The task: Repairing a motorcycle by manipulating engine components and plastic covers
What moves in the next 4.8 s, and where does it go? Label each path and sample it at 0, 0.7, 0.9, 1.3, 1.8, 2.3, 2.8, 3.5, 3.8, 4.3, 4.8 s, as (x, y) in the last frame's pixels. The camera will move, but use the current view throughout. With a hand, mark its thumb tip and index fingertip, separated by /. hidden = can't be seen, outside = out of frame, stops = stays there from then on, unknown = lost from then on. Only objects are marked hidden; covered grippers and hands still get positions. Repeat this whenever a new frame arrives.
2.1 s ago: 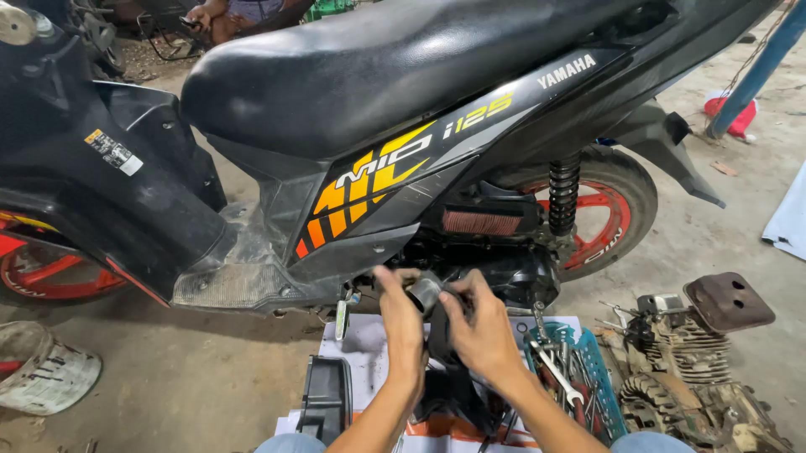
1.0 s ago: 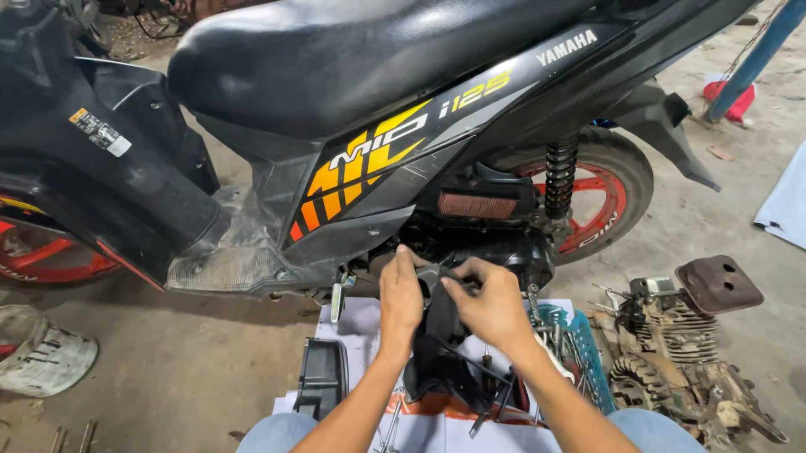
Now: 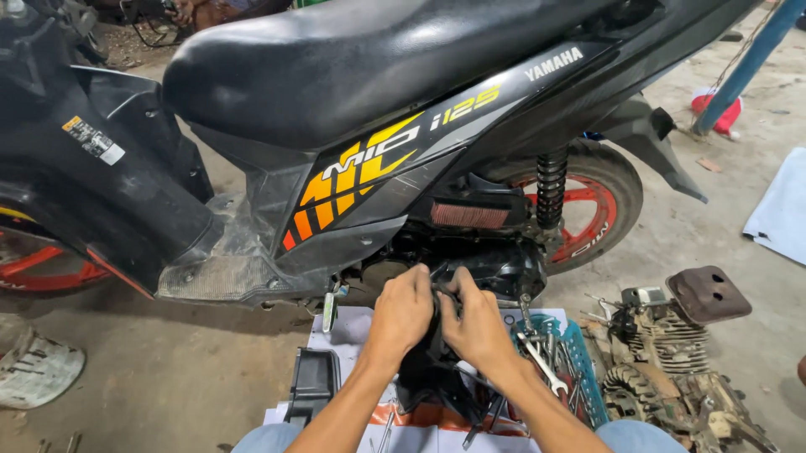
cylindrical metal engine part: (435, 297) (423, 292) (424, 295) (425, 292) (417, 278) (432, 283) (422, 279) (436, 304) (428, 294) (431, 306) (415, 274)
black cloth rag: (436, 341) (433, 340) (430, 352) (422, 358) (433, 319) (439, 348) (442, 318) (449, 350) (442, 345) (441, 353) (439, 327)
left hand: (424, 274)/(429, 279) (393, 255)/(427, 277) (408, 259)/(419, 295) (407, 246)/(428, 281) (386, 254)/(433, 266) (418, 258)/(438, 274) (396, 252)/(434, 267) (432, 278)/(443, 278) (409, 262)/(429, 283) (430, 275)/(435, 289) (378, 245)/(419, 257)
right hand: (442, 299)/(449, 297) (436, 310)/(445, 303) (434, 318)/(442, 313) (435, 295)/(443, 294) (436, 290)/(447, 290) (451, 284)/(458, 292) (440, 284)/(447, 266) (451, 306)/(456, 305) (444, 297)/(452, 293) (442, 301)/(447, 295) (440, 286)/(442, 282)

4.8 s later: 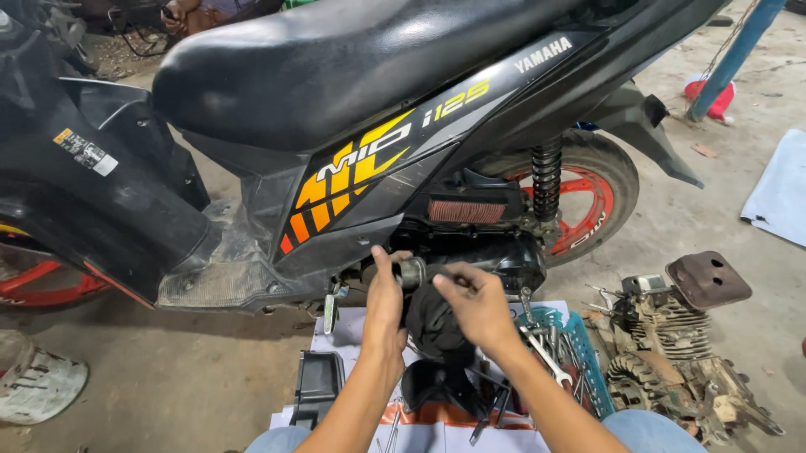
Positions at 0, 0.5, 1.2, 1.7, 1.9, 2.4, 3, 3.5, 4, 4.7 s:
cylindrical metal engine part: (411, 273) (412, 279) (426, 281) (419, 271) (408, 272) (420, 273) (426, 285) (419, 267) (406, 280) (418, 278)
left hand: (372, 245)/(414, 255) (375, 264)/(421, 277) (406, 254)/(442, 274) (391, 252)/(434, 266) (372, 256)/(418, 260) (393, 249)/(436, 259) (414, 261)/(432, 276) (424, 254)/(427, 246) (385, 255)/(407, 261) (406, 247)/(425, 260)
right hand: (437, 284)/(439, 279) (430, 299)/(440, 297) (439, 292)/(453, 290) (441, 289)/(448, 291) (430, 297)/(442, 297) (441, 277)/(444, 269) (445, 290)/(448, 277) (452, 265)/(447, 259) (424, 294)/(419, 289) (444, 277)/(444, 261)

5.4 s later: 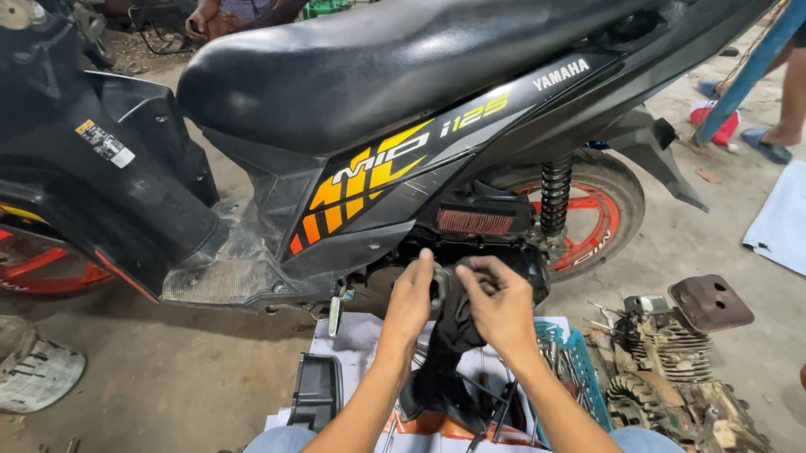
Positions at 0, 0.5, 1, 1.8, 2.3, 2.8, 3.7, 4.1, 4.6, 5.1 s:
cylindrical metal engine part: (437, 287) (431, 282) (431, 273) (436, 288) (436, 287) (441, 283) (443, 292) (450, 297) (433, 290) (449, 293)
black cloth rag: (456, 331) (453, 324) (446, 344) (460, 329) (457, 341) (454, 327) (466, 340) (468, 346) (459, 341) (466, 342)
left hand: (427, 254)/(443, 272) (419, 248)/(427, 259) (411, 253)/(425, 264) (421, 259)/(441, 276) (430, 255)/(436, 266) (424, 263)/(442, 263) (443, 266)/(449, 274) (448, 272)/(453, 286) (398, 258)/(448, 275) (430, 259)/(463, 281)
right hand: (461, 274)/(464, 265) (447, 288)/(446, 278) (445, 295)/(441, 298) (453, 298)/(451, 276) (454, 297)/(451, 281) (458, 295)/(464, 284) (463, 291)/(463, 288) (468, 290)/(467, 289) (446, 302)/(456, 293) (476, 278)/(476, 277)

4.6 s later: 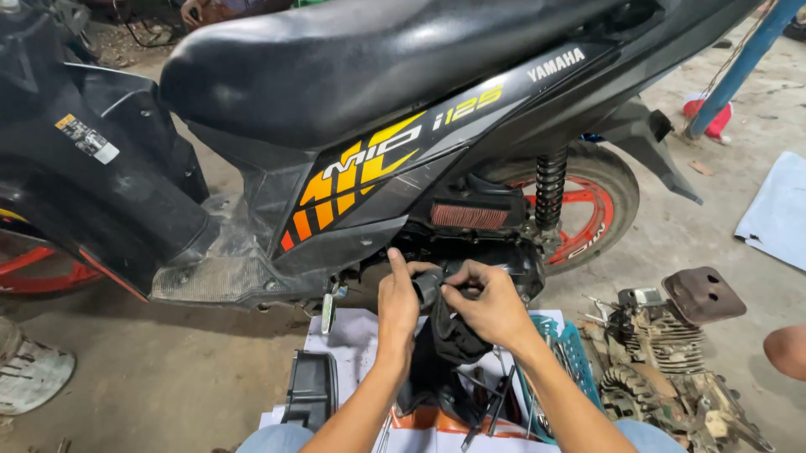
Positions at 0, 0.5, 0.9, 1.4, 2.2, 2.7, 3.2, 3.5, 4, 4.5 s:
cylindrical metal engine part: (426, 284) (442, 287) (433, 276) (437, 276) (436, 281) (425, 288) (433, 291) (424, 278) (429, 284) (437, 295)
left hand: (390, 253)/(441, 269) (422, 253)/(456, 274) (423, 248)/(437, 252) (432, 260)/(445, 265) (418, 260)/(442, 265) (398, 256)/(427, 270) (428, 261)/(439, 261) (400, 250)/(434, 272) (403, 256)/(440, 277) (423, 257)/(445, 288)
right hand: (440, 295)/(449, 286) (469, 271)/(468, 270) (455, 281)/(456, 272) (449, 288)/(449, 285) (451, 289)/(453, 282) (435, 303)/(436, 274) (449, 302)/(441, 293) (438, 297)/(441, 285) (455, 292)/(449, 282) (453, 292)/(445, 282)

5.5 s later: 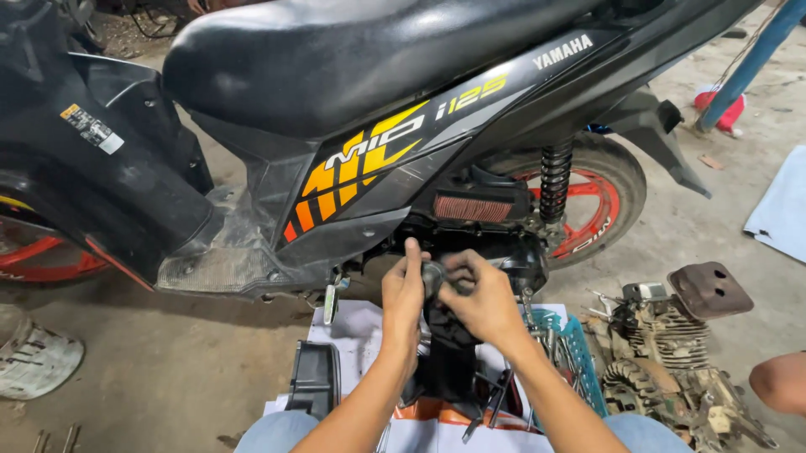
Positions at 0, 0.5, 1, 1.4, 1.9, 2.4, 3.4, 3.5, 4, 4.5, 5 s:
cylindrical metal engine part: (431, 277) (440, 281) (435, 275) (438, 275) (436, 277) (438, 269) (440, 277) (441, 277) (442, 280) (444, 293) (436, 281)
left hand: (413, 246)/(435, 261) (423, 251)/(451, 271) (409, 239)/(434, 247) (416, 252)/(437, 267) (415, 243)/(426, 261) (409, 239)/(436, 254) (423, 247)/(443, 262) (426, 246)/(449, 263) (436, 251)/(443, 253) (443, 267)/(446, 268) (430, 255)/(440, 258)
right hand: (439, 291)/(443, 271) (456, 288)/(451, 278) (456, 277)/(460, 276) (454, 283)/(462, 281) (451, 292)/(445, 266) (456, 276)/(451, 267) (458, 283)/(458, 277) (459, 283)/(459, 279) (467, 277)/(459, 268) (460, 287)/(461, 289) (444, 299)/(453, 290)

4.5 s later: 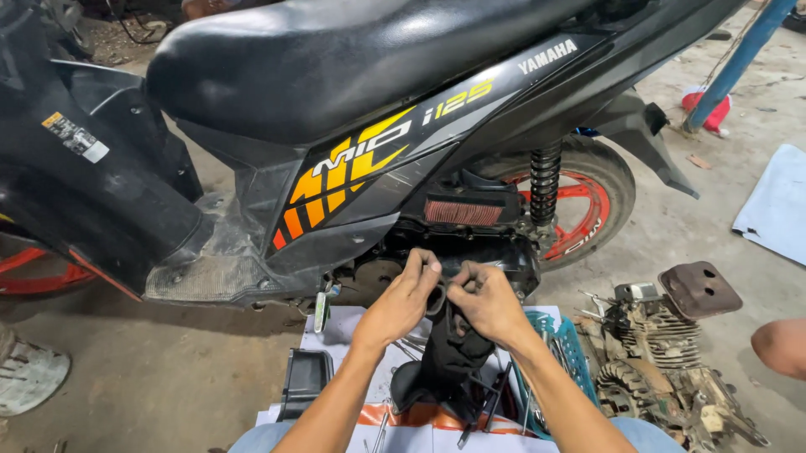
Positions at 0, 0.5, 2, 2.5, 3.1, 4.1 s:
cylindrical metal engine part: (435, 296) (427, 283) (432, 280) (436, 280) (426, 271) (421, 277)
black cloth rag: (455, 346) (452, 339) (446, 343) (450, 344) (457, 343) (429, 335)
left hand: (433, 269)/(436, 271) (420, 258)/(431, 261) (444, 270)/(445, 270) (449, 275)/(447, 276) (424, 261)/(428, 263) (400, 241)/(435, 279)
right hand: (451, 289)/(452, 291) (435, 302)/(444, 293) (449, 293)/(452, 282) (457, 281)/(460, 279) (462, 287)/(469, 280) (440, 276)/(426, 289)

